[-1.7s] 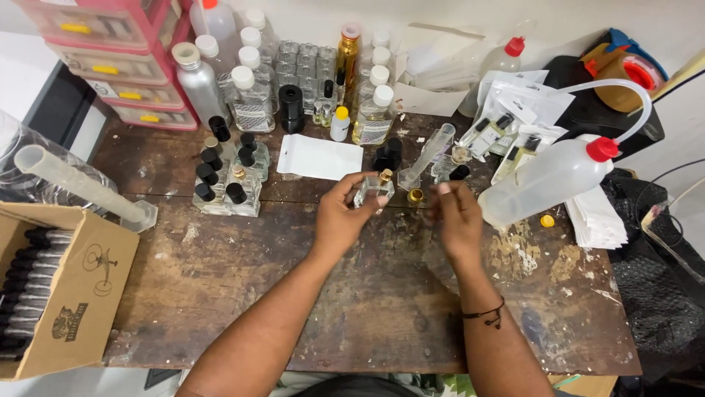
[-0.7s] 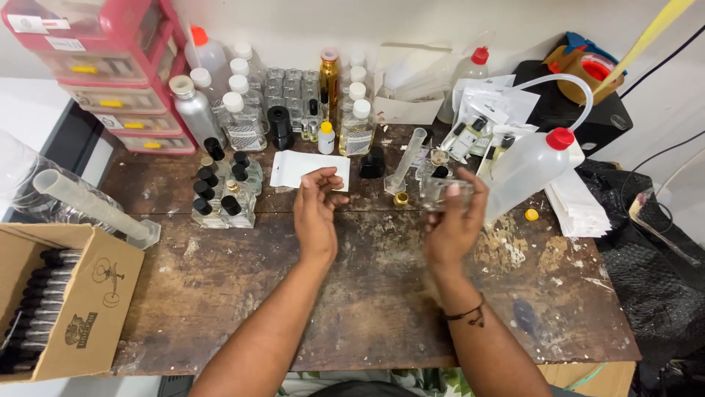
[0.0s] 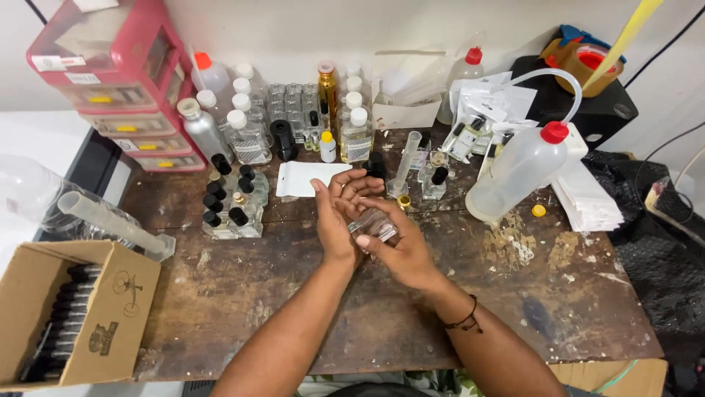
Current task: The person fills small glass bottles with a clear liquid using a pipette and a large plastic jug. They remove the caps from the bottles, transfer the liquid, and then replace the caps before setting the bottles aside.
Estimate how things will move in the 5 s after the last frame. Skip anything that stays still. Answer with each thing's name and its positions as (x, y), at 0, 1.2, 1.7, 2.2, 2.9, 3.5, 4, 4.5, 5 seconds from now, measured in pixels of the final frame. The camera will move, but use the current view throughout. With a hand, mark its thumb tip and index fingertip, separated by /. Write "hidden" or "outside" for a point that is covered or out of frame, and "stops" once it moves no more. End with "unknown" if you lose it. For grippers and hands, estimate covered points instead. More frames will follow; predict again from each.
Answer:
square glass bottle with gold sprayer: (373, 227) (440, 206) (384, 209) (398, 210) (395, 224) (396, 234) (402, 228) (376, 217) (372, 224)
left hand: (308, 183)/(359, 170) (300, 185)/(345, 172) (368, 204)/(375, 199) (401, 227)/(391, 206) (348, 200)/(369, 195) (303, 189)/(348, 178) (304, 184)/(339, 178) (364, 194)/(383, 191) (356, 195)/(382, 208)
right hand: (356, 238)/(367, 198) (430, 203)/(433, 184) (376, 225)/(420, 164) (409, 200)/(395, 182) (406, 200)/(380, 214) (398, 216)/(382, 233) (404, 210)/(384, 215) (373, 221)/(381, 205) (365, 226)/(381, 208)

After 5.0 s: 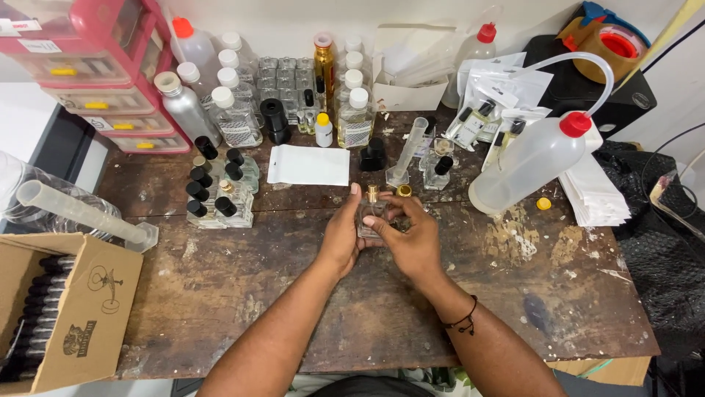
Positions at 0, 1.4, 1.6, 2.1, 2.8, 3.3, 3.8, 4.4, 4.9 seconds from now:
square glass bottle with gold sprayer: (371, 217) (363, 228) (362, 231) (356, 228) (357, 219) (368, 211) (367, 205) stops
left hand: (356, 186)/(381, 200) (353, 189)/(375, 217) (363, 195)/(369, 208) (361, 194)/(367, 210) (338, 182)/(359, 203) (387, 209)/(370, 200) (382, 209)/(367, 192) stops
right hand: (364, 221)/(381, 201) (386, 219)/(389, 193) (460, 207)/(448, 170) (441, 236)/(442, 183) (411, 205)/(406, 197) outside outside (396, 184)/(395, 175) (396, 201)/(396, 191)

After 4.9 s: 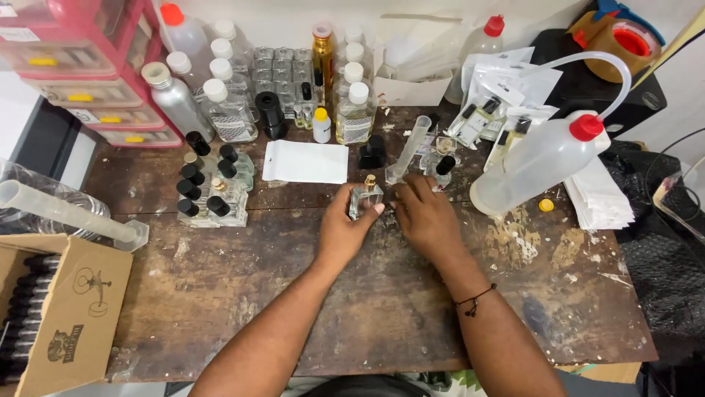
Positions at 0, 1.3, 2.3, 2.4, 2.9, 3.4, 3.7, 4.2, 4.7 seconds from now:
square glass bottle with gold sprayer: (366, 201) (380, 215) (379, 220) (378, 215) (378, 205) (301, 207) (266, 190) (259, 166) (270, 160)
gold bottle cap: hidden (385, 188) (382, 196) (380, 198) (380, 195) (299, 199) (261, 178) (250, 152) (267, 145)
left hand: (381, 206)/(370, 192) (389, 219)/(382, 213) (388, 218)/(380, 198) (385, 218)/(377, 195) (373, 222)/(363, 192) (364, 224)/(369, 217) (350, 226)/(355, 221) stops
right hand: (395, 200)/(395, 190) (375, 248)/(382, 171) (369, 239)/(374, 179) (372, 240)/(378, 173) (384, 218)/(381, 180) (325, 208)/(311, 177) (273, 193)/(259, 159) (261, 171)/(250, 139) (270, 169)/(267, 130)

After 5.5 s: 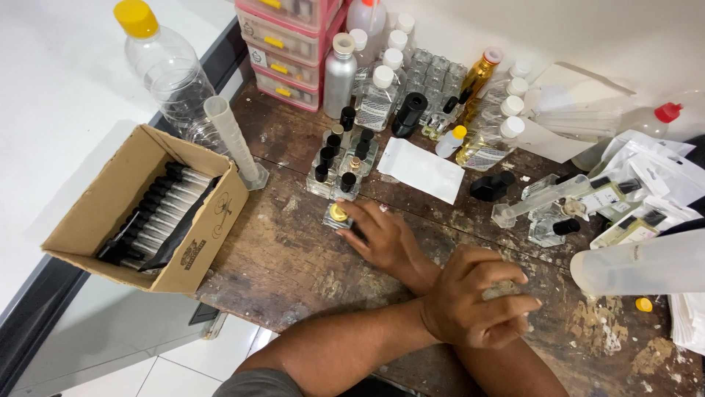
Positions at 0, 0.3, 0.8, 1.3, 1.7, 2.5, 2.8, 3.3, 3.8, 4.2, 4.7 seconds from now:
square glass bottle with gold sprayer: (336, 219) (322, 211) (312, 197) stops
gold bottle cap: (339, 212) (324, 202) (312, 185) stops
small clear glass bottle: (548, 233) (548, 233) (548, 233) (548, 233) (548, 233) (551, 234) (549, 234) (477, 251) (483, 254) (483, 250) (488, 260)
black bottle cap: (566, 227) (566, 227) (566, 227) (566, 227) (566, 227) (567, 224) (562, 223) (502, 248) (565, 253) (527, 248) (523, 249)
left hand: (526, 318)/(529, 299) (523, 321)/(532, 300) (519, 318)/(529, 294) (517, 280)/(524, 277) (476, 234)/(483, 231) (478, 238)/(485, 238) (486, 245)/(492, 244) (494, 263)/(498, 238) (505, 270)/(505, 245) (504, 266)/(504, 236) (508, 284)/(507, 251)
right hand: (340, 232)/(342, 199) (326, 222)/(330, 191) (315, 209)/(317, 184) (374, 253)/(364, 240) (519, 249)/(522, 247) (544, 233)/(575, 228) (549, 230)/(571, 225) (493, 252)/(499, 248) (555, 246)/(554, 250) (519, 251)/(539, 241) (502, 252)/(504, 277)

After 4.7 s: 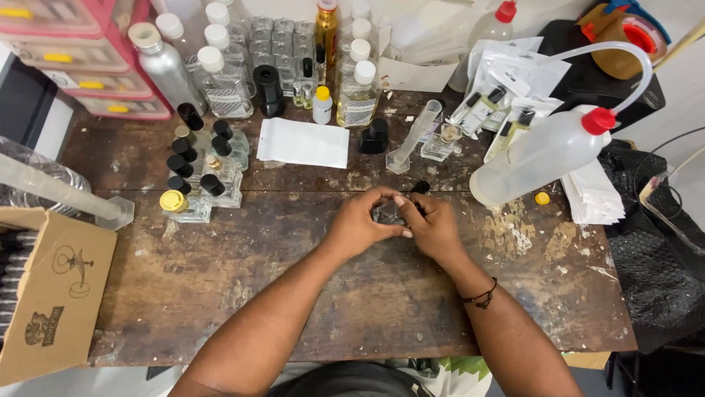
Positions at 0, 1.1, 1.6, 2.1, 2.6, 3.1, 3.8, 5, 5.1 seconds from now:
small clear glass bottle: (387, 213) (378, 209) (380, 206) (354, 185) (361, 182) stops
black spray pump with tube: hidden (426, 189) (391, 218) (416, 197) (438, 178) hidden hidden (432, 184) (432, 184)
small plastic graduated cylinder: (415, 135) (415, 135) (415, 135) (415, 135) (415, 135) (415, 135) (426, 137) (403, 198) (402, 198)
left hand: (407, 229)/(399, 198) (386, 187)/(389, 193) (385, 189)/(390, 188) (375, 186)/(352, 161) (376, 188)/(361, 171) (369, 197)/(361, 170) (380, 186)/(369, 157) (401, 222)/(394, 174) (400, 222)/(392, 173)
right hand: (401, 200)/(410, 222) (433, 192)/(431, 179) (417, 196)/(415, 173) (382, 229)/(380, 216) (439, 181)/(433, 167) (437, 179)/(433, 164) (419, 141)/(429, 141) (530, 160)/(647, 153) (517, 160)/(633, 146)

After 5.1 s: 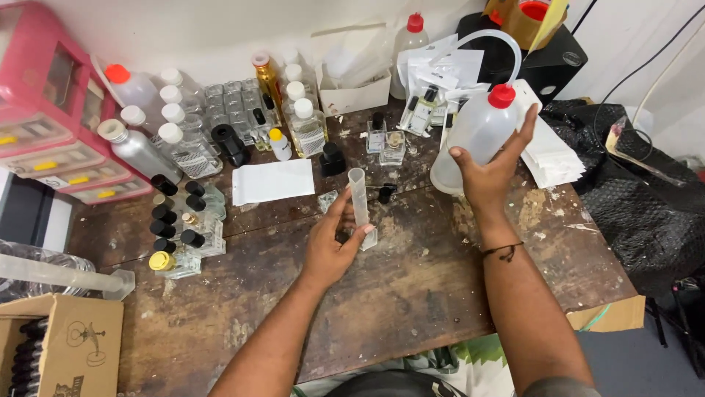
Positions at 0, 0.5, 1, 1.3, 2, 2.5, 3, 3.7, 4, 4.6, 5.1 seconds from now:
large squeeze bottle with red cap and curved spout: (474, 141) (476, 171) (446, 219) stops
right hand: (449, 146)/(540, 108) (435, 191)/(516, 125) (419, 239)/(475, 172) (420, 235)/(476, 173) (422, 233)/(478, 176) (423, 232)/(479, 178) stops

